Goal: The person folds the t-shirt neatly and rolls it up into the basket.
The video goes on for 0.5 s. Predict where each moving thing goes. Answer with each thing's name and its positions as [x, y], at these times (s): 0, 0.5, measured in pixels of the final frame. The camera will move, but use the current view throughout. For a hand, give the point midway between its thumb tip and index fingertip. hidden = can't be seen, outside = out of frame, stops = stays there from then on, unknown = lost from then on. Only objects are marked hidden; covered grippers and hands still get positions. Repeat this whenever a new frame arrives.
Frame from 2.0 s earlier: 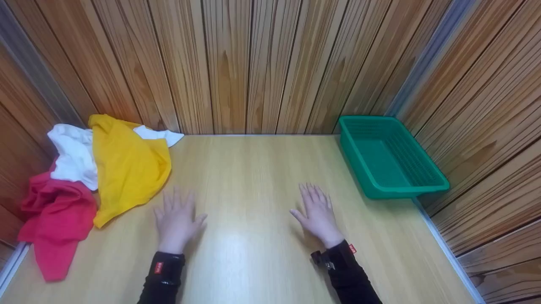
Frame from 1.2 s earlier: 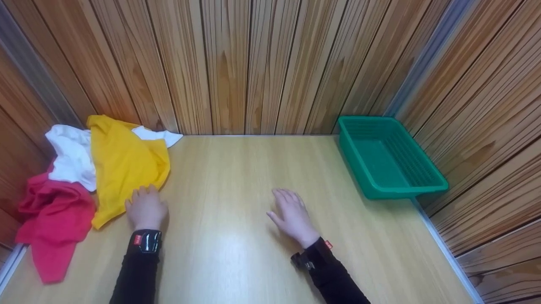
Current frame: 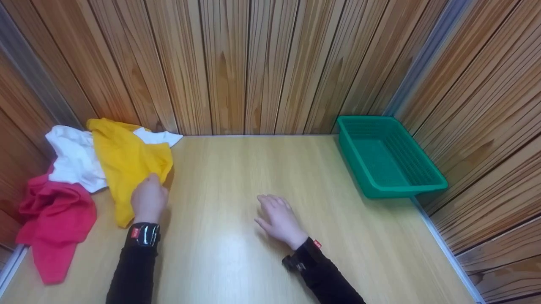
yellow t-shirt: [131, 164] [155, 156]
left hand: [165, 187] [193, 175]

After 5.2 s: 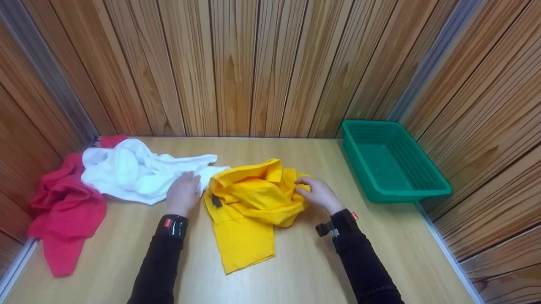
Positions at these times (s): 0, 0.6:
left hand: [202, 184] [196, 194]

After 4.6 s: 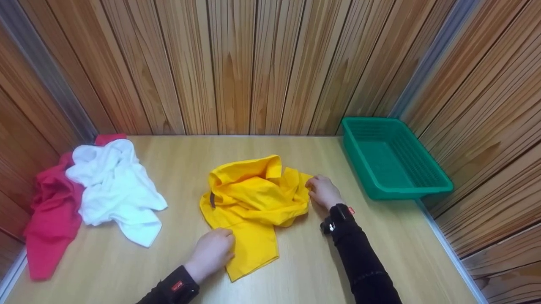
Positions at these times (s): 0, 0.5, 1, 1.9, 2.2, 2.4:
yellow t-shirt: [252, 205] [253, 206] [254, 206] [263, 202] [257, 197] [254, 189]
left hand: [235, 251] [233, 251] [237, 265] [216, 224] [189, 187] [180, 168]
right hand: [312, 191] [315, 195] [322, 200] [344, 195] [347, 179] [345, 168]

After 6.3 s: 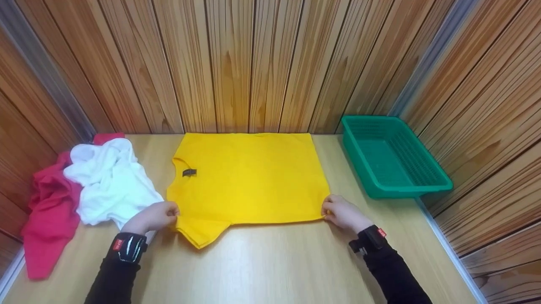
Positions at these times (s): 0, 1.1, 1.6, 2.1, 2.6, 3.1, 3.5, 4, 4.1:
yellow t-shirt: [247, 182] [248, 188] [248, 188] [247, 188] [248, 184] [247, 180] [250, 191] [255, 210] [255, 210]
left hand: [182, 221] [181, 229] [181, 229] [182, 226] [186, 207] [185, 203] [184, 216] [175, 227] [175, 224]
right hand: [328, 216] [331, 225] [332, 226] [331, 223] [326, 206] [320, 196] [322, 204] [339, 213] [339, 211]

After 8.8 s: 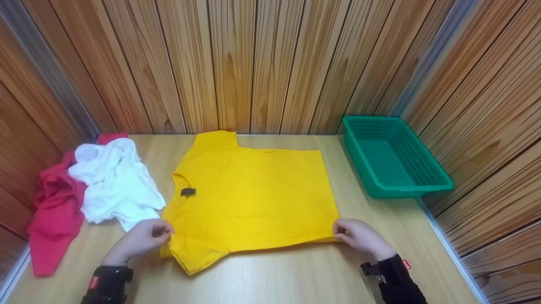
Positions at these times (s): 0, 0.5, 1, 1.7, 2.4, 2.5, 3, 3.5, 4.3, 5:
yellow t-shirt: [249, 201] [250, 190] [251, 187] stops
left hand: [177, 237] [183, 199] [185, 184] [190, 174] [193, 175] [194, 175] [191, 177] [193, 194] [199, 196] [216, 186]
right hand: [339, 237] [335, 209] [333, 199] [330, 194] stops

